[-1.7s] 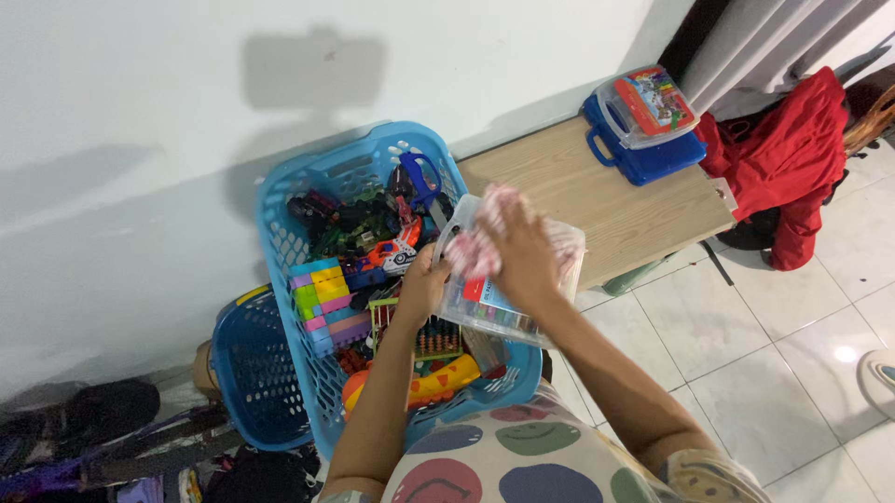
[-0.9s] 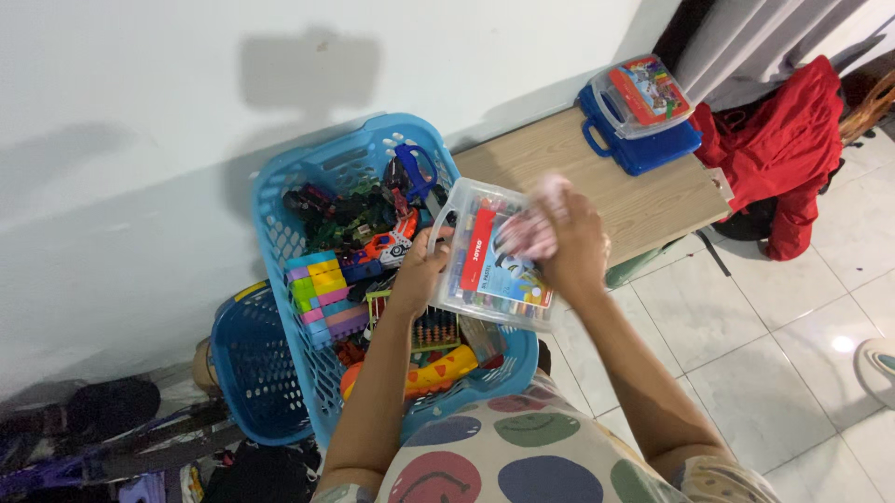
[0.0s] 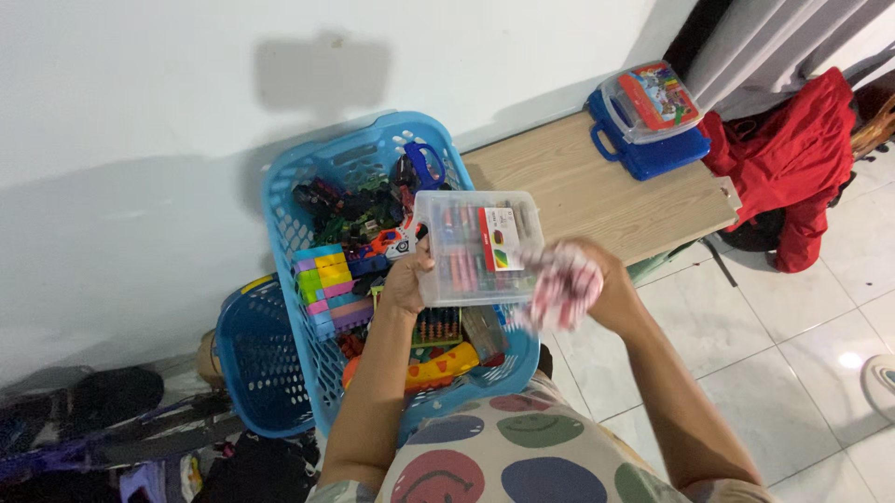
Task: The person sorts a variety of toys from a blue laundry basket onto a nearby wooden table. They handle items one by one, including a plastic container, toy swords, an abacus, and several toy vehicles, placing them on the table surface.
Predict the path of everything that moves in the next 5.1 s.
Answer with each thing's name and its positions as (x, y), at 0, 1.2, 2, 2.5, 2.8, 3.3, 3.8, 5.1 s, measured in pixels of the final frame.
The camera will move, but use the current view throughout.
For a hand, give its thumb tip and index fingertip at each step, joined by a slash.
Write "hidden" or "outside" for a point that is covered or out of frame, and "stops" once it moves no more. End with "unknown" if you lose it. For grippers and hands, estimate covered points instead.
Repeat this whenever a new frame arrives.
large clear oil pastel case: (478, 249) (497, 255) (506, 254) (509, 224) (493, 223) (472, 192) (596, 191) (536, 164)
red and white checked cloth: (562, 285) (478, 240) (585, 220) (586, 244) (600, 244) (541, 243) (495, 228) (495, 228)
clear crayon case with red label: (652, 102) (652, 102) (652, 102) (652, 102) (652, 102) (652, 102) (652, 102) (659, 135)
left hand: (433, 265)/(445, 228) (435, 246)/(464, 238) (442, 251)/(461, 247) (414, 257)/(466, 218) (437, 264)/(454, 220) (452, 232)/(449, 191) (568, 204)/(531, 146) (511, 192)/(513, 188)
right hand: (534, 287)/(543, 241) (480, 265)/(474, 227) (582, 225)/(576, 212) (582, 247)/(576, 237) (601, 237)/(603, 230) (534, 257)/(570, 207) (625, 230)/(641, 204) (672, 175)/(672, 170)

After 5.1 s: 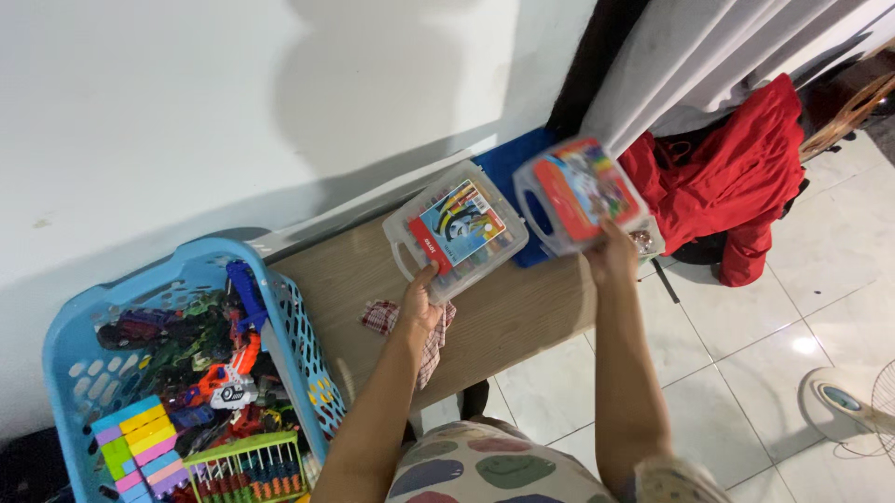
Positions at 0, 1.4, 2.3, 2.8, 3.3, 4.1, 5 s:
large clear oil pastel case: (456, 232) (516, 188) (525, 174) stops
clear crayon case with red label: (580, 196) (548, 160) (537, 136) stops
green abacus: (248, 471) (248, 471) (248, 471) (248, 471) (260, 469) (260, 488) outside
multicolored building block stack: (140, 447) (140, 447) (140, 447) (140, 447) (140, 447) (206, 440) (177, 388)
left hand: (435, 264)/(439, 252) (505, 229)/(493, 205) (489, 283)/(489, 282) (217, 396)/(219, 401) (265, 437)/(258, 425) (222, 416)/(189, 394) (207, 409)/(190, 393)
right hand: (606, 219)/(606, 208) (572, 181)/(560, 200) (560, 224)/(544, 255) (315, 344)/(323, 352) (323, 433)/(311, 404) (329, 447)/(326, 410) (333, 457)/(334, 428)

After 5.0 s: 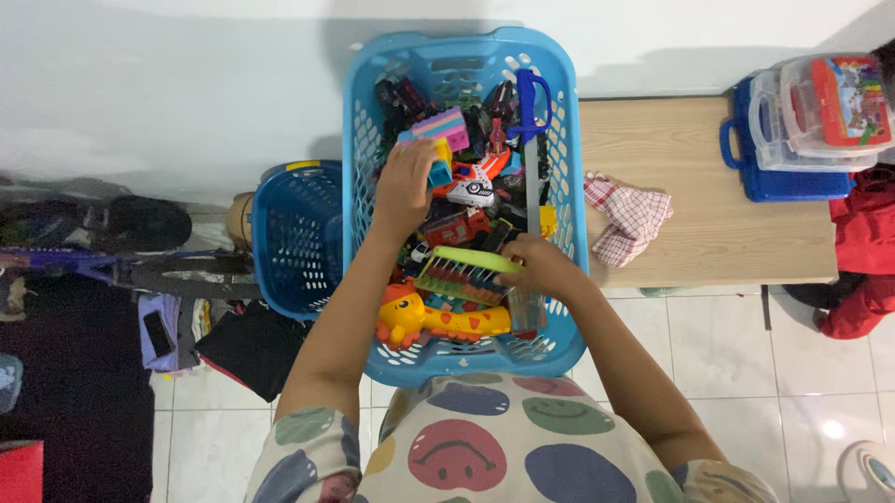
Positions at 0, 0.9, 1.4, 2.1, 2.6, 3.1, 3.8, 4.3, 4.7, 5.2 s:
red and white checked cloth: (626, 219) (602, 229) (590, 225) (572, 225) stops
green abacus: (466, 275) (455, 253) stops
multicolored building block stack: (435, 144) (414, 152) (414, 152) (414, 152) (414, 137) (496, 158) (672, 210) (612, 193) (622, 184) (630, 182)
toy sword with blue hilt: (531, 182) (531, 182) (527, 173) (676, 155) (637, 186) (628, 152) stops
orange and white toy gun: (473, 182) (473, 182) (473, 182) (473, 182) (473, 182) (473, 182) (473, 182) (473, 182) (421, 174) (451, 146)
left hand: (425, 182)/(434, 156) (509, 215)/(505, 212) (530, 205)/(516, 207) (495, 199)/(489, 164) (419, 188)/(425, 142) (466, 201)/(465, 151) (642, 220)/(614, 175) (563, 168)/(569, 145) (457, 202)/(431, 164) (433, 156)/(431, 148)
right hand: (498, 284)/(505, 263) (574, 247)/(573, 243) (571, 250)/(569, 237) (643, 227)/(647, 217) (625, 236)/(650, 210) (568, 197)/(620, 153) (678, 214)/(681, 201) (624, 199)/(661, 190) (615, 198)/(645, 185) (562, 182)/(585, 153)

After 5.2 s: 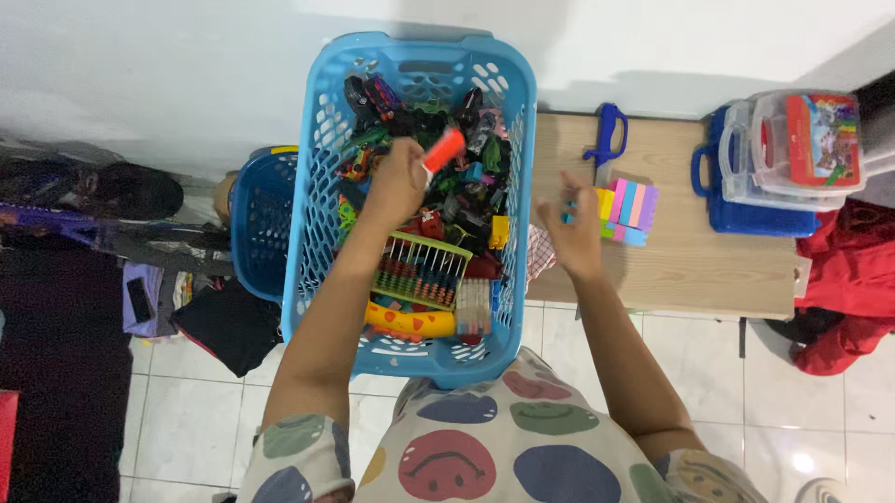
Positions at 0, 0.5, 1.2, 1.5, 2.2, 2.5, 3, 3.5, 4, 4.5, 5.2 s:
green abacus: (420, 271) (420, 271) (420, 271) (420, 271) (420, 271) (411, 280) (411, 274) (438, 223) (571, 209) (573, 147) (569, 146)
orange and white toy gun: (432, 158) (485, 172) (574, 141) (562, 134) (564, 142) stops
red toy truck: (424, 224) (430, 221) (434, 220) (427, 220) (448, 205) (582, 162) (543, 192) (542, 206) stops
yellow giraffe toy: (394, 320) (394, 320) (394, 320) (394, 320) (394, 320) (394, 320) (394, 320) (394, 320) (390, 321) (398, 323) (570, 177)
left hand: (415, 165)/(414, 156) (421, 149)/(448, 144) (455, 239)/(437, 201) (441, 237)/(433, 204) (458, 201)/(436, 177) (427, 262)/(415, 223) (416, 261)/(404, 250) (419, 193)/(421, 200) (425, 329)/(421, 292) (396, 346)/(395, 322) (519, 208)/(531, 184)
right hand: (541, 203)/(566, 176) (496, 228)/(524, 181) (597, 178)/(608, 144) (580, 153)/(597, 121) (435, 242)/(457, 179) (561, 181)/(576, 167) (549, 191)/(567, 179) (490, 232)/(484, 191) (634, 177)/(629, 183) (599, 129)/(617, 104) (536, 241)/(538, 204)

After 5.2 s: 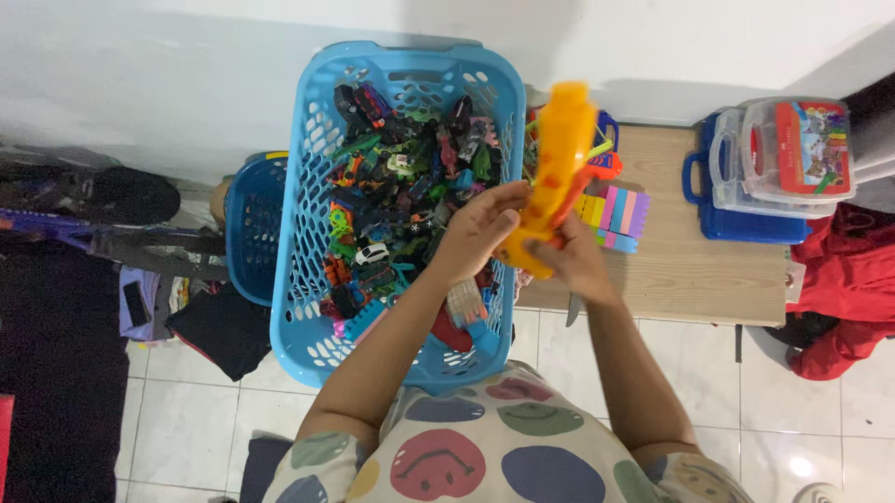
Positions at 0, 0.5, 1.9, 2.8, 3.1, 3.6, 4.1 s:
red and white checked cloth: (522, 279) (522, 279) (529, 270) (645, 246) (563, 291) (520, 289) (565, 245)
yellow giraffe toy: (552, 182) (579, 134) (621, 157) stops
small clear pack of crayons: (467, 303) (470, 299) (497, 237) (575, 256) (553, 240) (552, 232) (508, 201)
left hand: (512, 212)/(524, 188) (467, 317)/(466, 290) (465, 235)/(486, 212) (554, 247)/(569, 236) (544, 219)/(587, 221) (528, 205)/(562, 200) (473, 165)/(495, 144)
right hand: (529, 244)/(531, 208) (604, 150)/(609, 135) (518, 263)/(523, 248) (620, 254)/(639, 229) (546, 294)/(558, 275) (528, 302)/(530, 274) (557, 264)/(570, 244)

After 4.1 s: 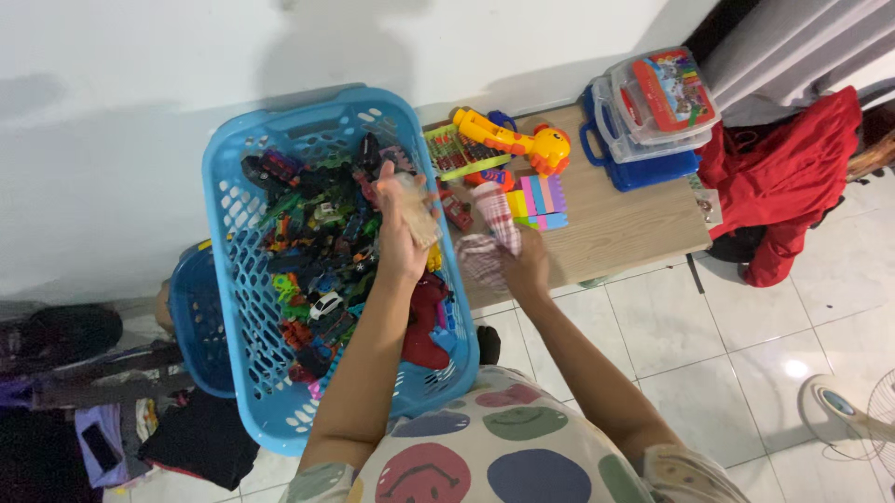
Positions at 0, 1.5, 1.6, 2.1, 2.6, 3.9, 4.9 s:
small clear pack of crayons: (414, 210) (678, 66) (676, 63) (674, 51) (656, 51) stops
teal toy gun with red star: (379, 334) (379, 334) (379, 334) (379, 334) (379, 334) (401, 308) (368, 278)
red handheld water game: (425, 324) (425, 324) (425, 324) (425, 324) (425, 324) (455, 292) (446, 287)
left hand: (380, 189)/(396, 164) (492, 229)/(497, 221) (492, 230)/(497, 221) (495, 224)/(497, 214) (353, 250)/(360, 254) (427, 335)/(427, 332) (357, 272)/(383, 265)
right hand: (499, 252)/(504, 230) (684, 82)/(692, 72) (689, 71)/(703, 52) (634, 78)/(667, 47) (436, 212)/(434, 192) (448, 340)/(449, 335) (451, 318)/(444, 303)

